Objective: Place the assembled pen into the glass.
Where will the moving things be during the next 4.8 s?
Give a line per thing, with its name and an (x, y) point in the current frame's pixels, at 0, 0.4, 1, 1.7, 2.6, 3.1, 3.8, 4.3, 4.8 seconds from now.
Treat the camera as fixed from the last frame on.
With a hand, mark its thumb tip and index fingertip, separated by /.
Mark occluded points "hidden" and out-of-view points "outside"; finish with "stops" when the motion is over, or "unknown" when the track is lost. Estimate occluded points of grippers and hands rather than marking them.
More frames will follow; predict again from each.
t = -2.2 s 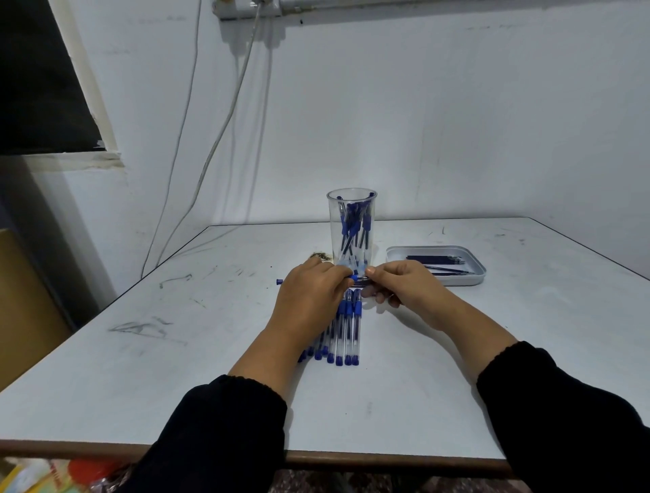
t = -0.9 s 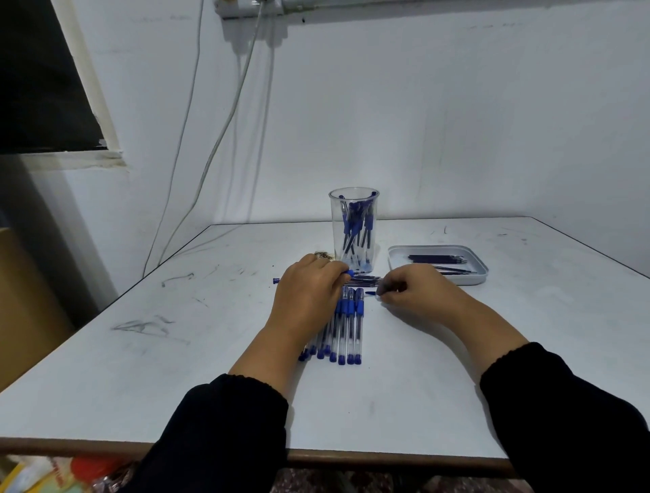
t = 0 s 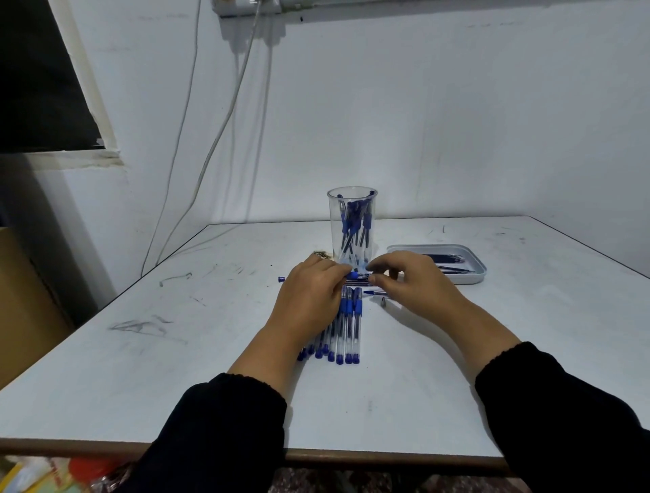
clear pen with blue grip: (319, 276) (300, 268) (286, 263) (291, 265) (304, 270) stops
thin blue ink refill: (449, 268) hidden hidden hidden (431, 270) (403, 249) (391, 258) stops
left hand: (339, 279)/(348, 266) (311, 275)/(324, 260) (294, 270)/(308, 254) (302, 271)/(314, 255) (316, 272)/(330, 259) (327, 266)/(336, 255) (323, 268)/(333, 253) (320, 269)/(330, 257) (318, 270)/(330, 256)
right hand: (371, 275)/(364, 270) (395, 262)/(389, 263) (385, 269)/(379, 270) (380, 275)/(374, 272) (432, 274)/(423, 276) (400, 246)/(392, 248) (386, 253)/(377, 256) stops

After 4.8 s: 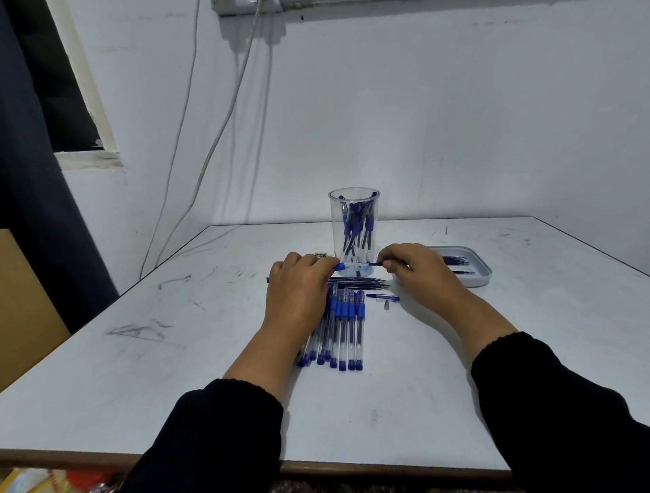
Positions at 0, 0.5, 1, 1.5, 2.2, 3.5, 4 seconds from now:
clear pen with blue grip: (308, 272) (310, 272) (308, 271) (321, 274) (315, 273) (321, 273) (322, 274)
small metal pen tip: (386, 306) (386, 306) (386, 306) (386, 306) (384, 305) (364, 270) (365, 270)
thin blue ink refill: (392, 264) (374, 267) (373, 261) (364, 271) hidden hidden hidden
left hand: (320, 273)/(332, 258) (325, 274)/(337, 261) (320, 273)/(333, 258) (337, 277)/(348, 264) (331, 275)/(341, 261) (339, 275)/(347, 261) (340, 276)/(348, 261)
right hand: (386, 259)/(375, 261) (375, 254)/(361, 244) (396, 265)/(389, 258) (369, 256)/(373, 285) (381, 305)/(379, 303) (367, 265)/(364, 275) (364, 258)/(363, 280)

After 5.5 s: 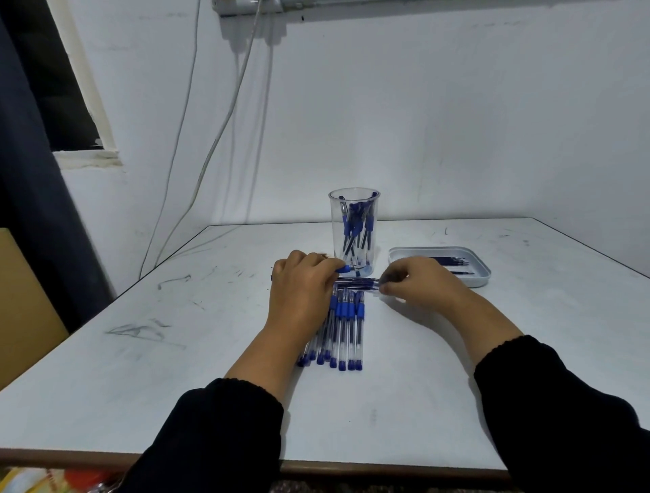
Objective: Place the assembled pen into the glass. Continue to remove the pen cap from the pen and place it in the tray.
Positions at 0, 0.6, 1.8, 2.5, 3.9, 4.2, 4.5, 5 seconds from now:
clear pen with blue grip: (313, 273) (316, 274) (325, 272) (325, 260) (357, 227) hidden hidden hidden
clear pen cap with blue clip: (378, 288) (370, 266) (364, 270) (361, 255) hidden hidden hidden hidden
left hand: (329, 275)/(338, 264) (337, 272)/(344, 262) (341, 268)/(339, 269) (345, 257)/(342, 252) (342, 237)/(328, 224) (337, 275)/(342, 264) (348, 291)/(350, 276) (353, 296)/(356, 287)
right hand: (380, 288)/(378, 287) (373, 272)/(372, 268) (369, 274)/(365, 266) (370, 252)/(372, 244) (373, 194)/(368, 198) (362, 285)/(356, 283) (354, 293)/(350, 285) (365, 295)/(356, 293)

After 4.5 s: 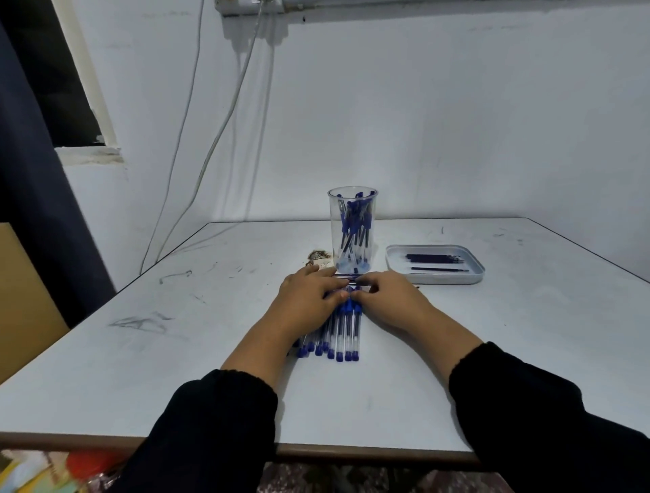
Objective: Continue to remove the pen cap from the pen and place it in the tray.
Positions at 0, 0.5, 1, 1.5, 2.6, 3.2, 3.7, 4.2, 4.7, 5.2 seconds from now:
clear pen with blue grip: (356, 325) (358, 325) (376, 314) (337, 298) (310, 283) (305, 282) (300, 277) (314, 276) stops
clear pen cap with blue clip: (357, 301) (364, 300) (374, 284) (372, 265) (359, 278) (365, 277) (373, 295) stops
small metal pen tip: hidden hidden hidden hidden hidden hidden (341, 265) (359, 275) stops
left hand: (346, 286)/(348, 272) (351, 291)/(354, 283) (339, 270)/(344, 269) (359, 269)/(359, 263) (353, 275)/(347, 279) (346, 270)/(351, 252) (325, 263)/(326, 256) (340, 277)/(340, 272) stops
right hand: (352, 288)/(348, 281) (363, 290)/(354, 288) (378, 283)/(370, 276) (373, 264)/(376, 255) (357, 278)/(354, 271) (366, 276)/(363, 268) (378, 285)/(379, 287) (361, 263)/(355, 280) stops

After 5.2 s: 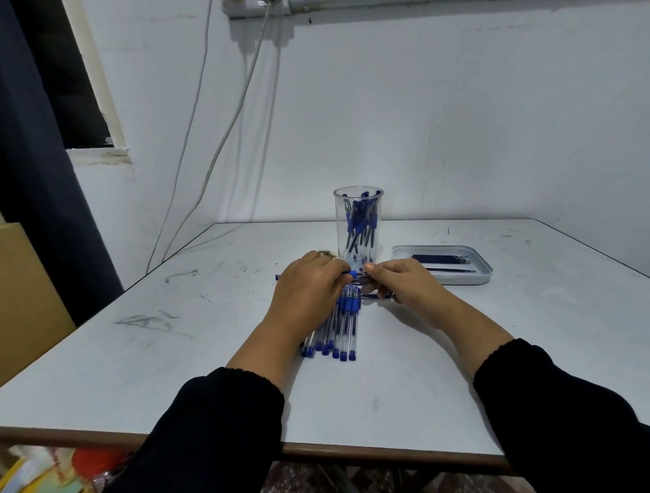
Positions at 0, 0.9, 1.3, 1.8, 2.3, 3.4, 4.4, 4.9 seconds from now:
clear pen with blue grip: (319, 275) (312, 276) (313, 276) (313, 275) (315, 274) (291, 261) (312, 270) (312, 270)
small metal pen tip: (364, 273) (380, 274) (383, 298) stops
left hand: (344, 276)/(343, 272) (341, 271)/(341, 267) (340, 272)/(340, 269) (340, 272)/(341, 268) (338, 274)/(343, 271) (303, 273)/(314, 259) (327, 277)/(337, 268) (332, 275)/(340, 268)
right hand: (368, 265)/(360, 279) (383, 276)/(374, 269) (383, 299)/(376, 299) (377, 285)/(378, 281) (377, 269)/(371, 271) (398, 260)/(394, 261) (393, 260)/(386, 259) (427, 273)/(423, 270)

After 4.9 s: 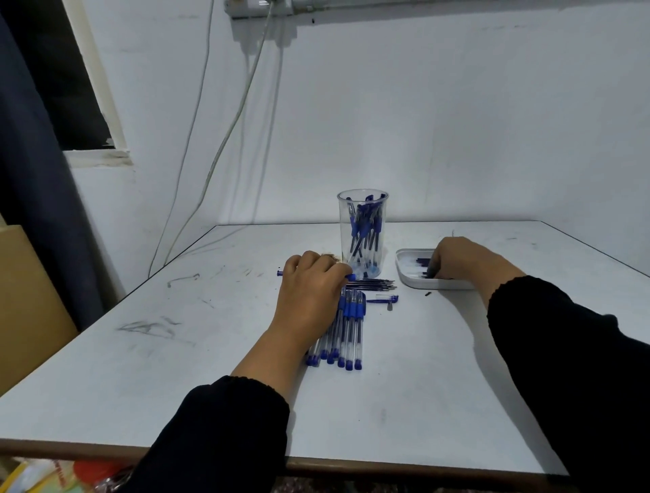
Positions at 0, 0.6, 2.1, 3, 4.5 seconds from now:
thin blue ink refill: (442, 265) (426, 253) (387, 278) (387, 278) (397, 269)
right hand: (433, 278)/(429, 275) (435, 255)/(408, 246) (395, 278)/(379, 271) (397, 277)/(380, 271) (433, 274)/(425, 260)

